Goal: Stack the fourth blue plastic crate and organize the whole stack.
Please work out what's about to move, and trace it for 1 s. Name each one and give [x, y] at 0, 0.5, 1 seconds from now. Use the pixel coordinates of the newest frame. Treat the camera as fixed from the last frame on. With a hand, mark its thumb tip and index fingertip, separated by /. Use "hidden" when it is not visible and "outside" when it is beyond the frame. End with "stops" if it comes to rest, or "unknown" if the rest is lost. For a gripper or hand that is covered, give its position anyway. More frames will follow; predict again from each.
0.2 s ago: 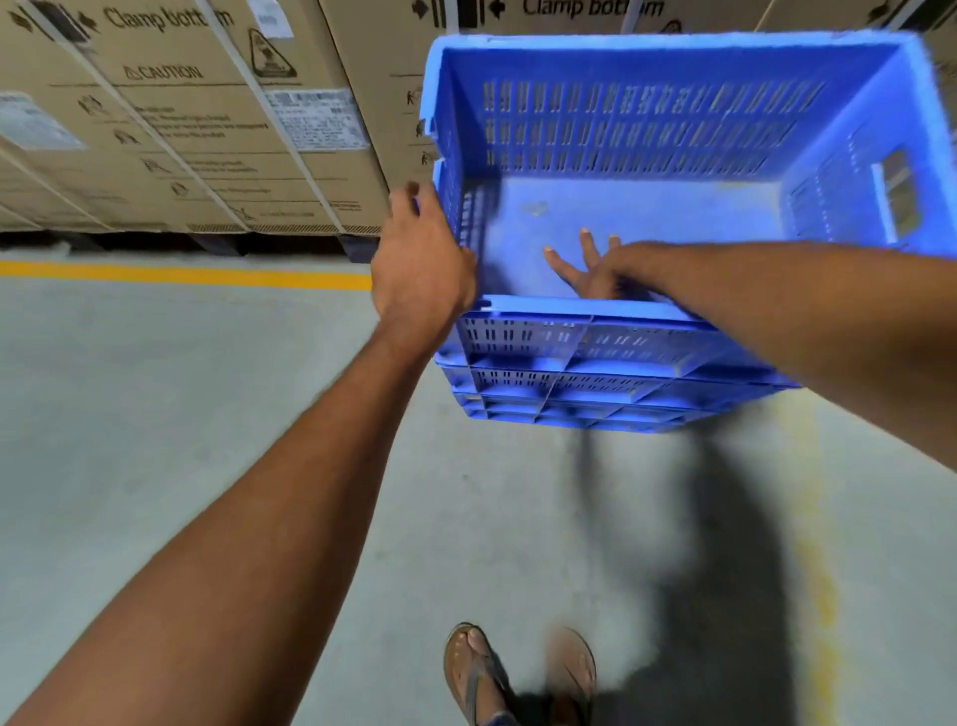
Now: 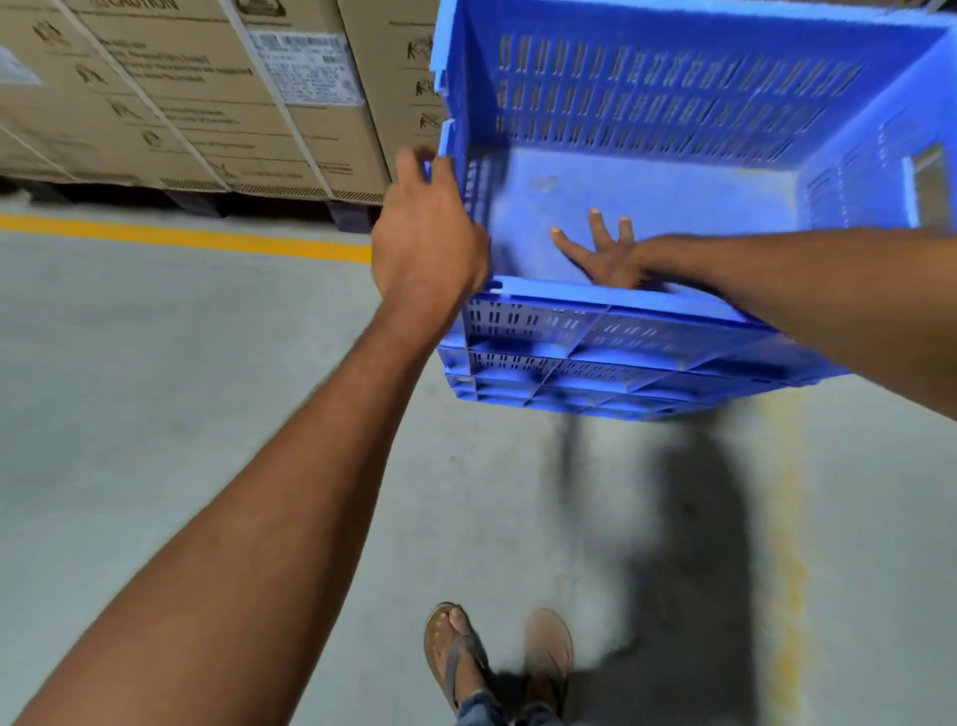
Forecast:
blue plastic crate: [680, 168] [717, 180] [729, 172]
left hand: [451, 226]/[440, 170] [504, 190]/[433, 137] [582, 282]/[493, 196]
right hand: [587, 313]/[553, 231] [670, 283]/[685, 323] [667, 287]/[680, 302]

